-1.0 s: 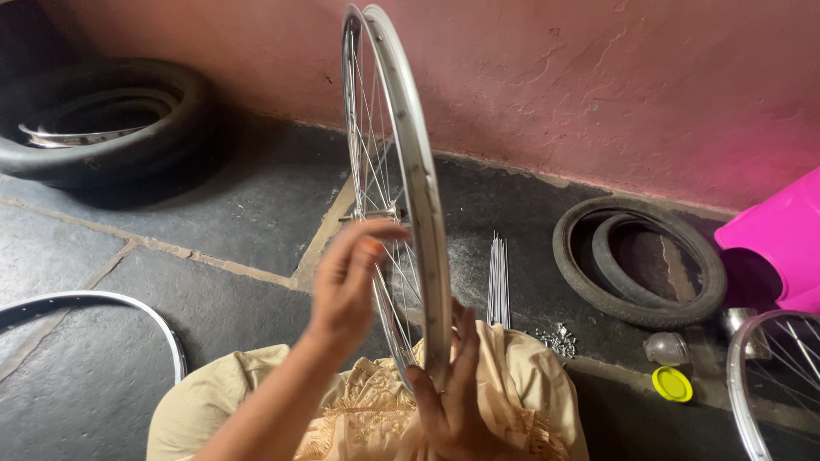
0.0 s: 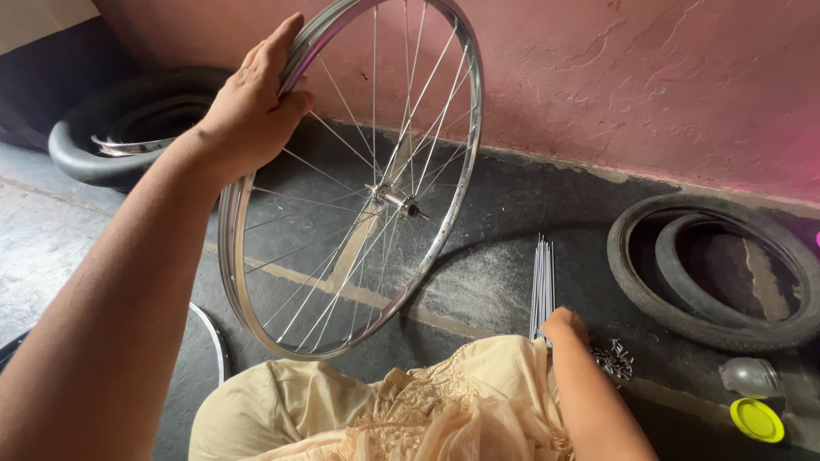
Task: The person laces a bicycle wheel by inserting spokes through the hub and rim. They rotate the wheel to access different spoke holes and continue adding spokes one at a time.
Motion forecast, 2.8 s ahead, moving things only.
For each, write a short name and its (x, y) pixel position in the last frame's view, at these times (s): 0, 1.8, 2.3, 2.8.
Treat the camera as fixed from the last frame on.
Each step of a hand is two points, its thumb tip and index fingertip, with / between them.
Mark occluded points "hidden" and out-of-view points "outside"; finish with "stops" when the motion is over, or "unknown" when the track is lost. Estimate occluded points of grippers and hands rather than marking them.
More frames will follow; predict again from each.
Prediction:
silver spoked bicycle wheel: (378, 190) (350, 208) (348, 211) (345, 212)
thin metal spoke: hidden (561, 247) (415, 318) (395, 292)
left hand: (303, 99)/(293, 17) (377, 40)/(341, 20) (394, 40)/(367, 21) (384, 46)/(334, 22)
right hand: (547, 322)/(557, 315) (542, 308)/(541, 298) (459, 434)/(446, 412) (427, 370)/(417, 358)

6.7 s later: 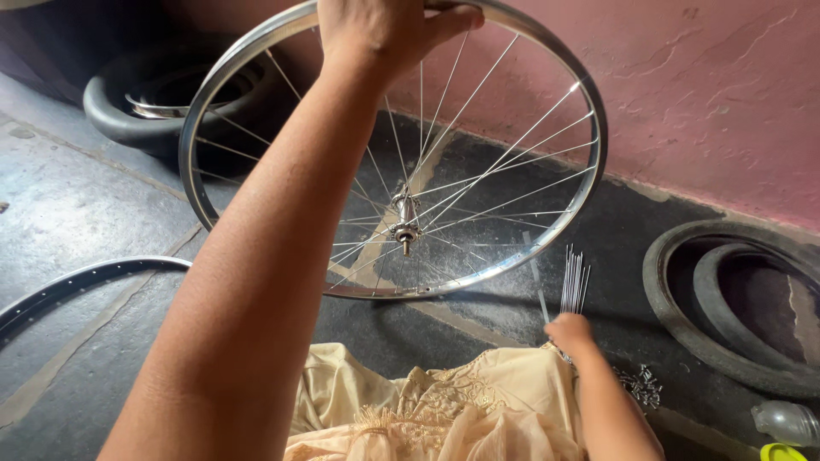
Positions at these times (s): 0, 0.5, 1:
thin metal spoke: (538, 284) (475, 308) (425, 297)
right hand: (533, 318)/(538, 322) (508, 420)/(506, 415) (456, 385)/(453, 380)

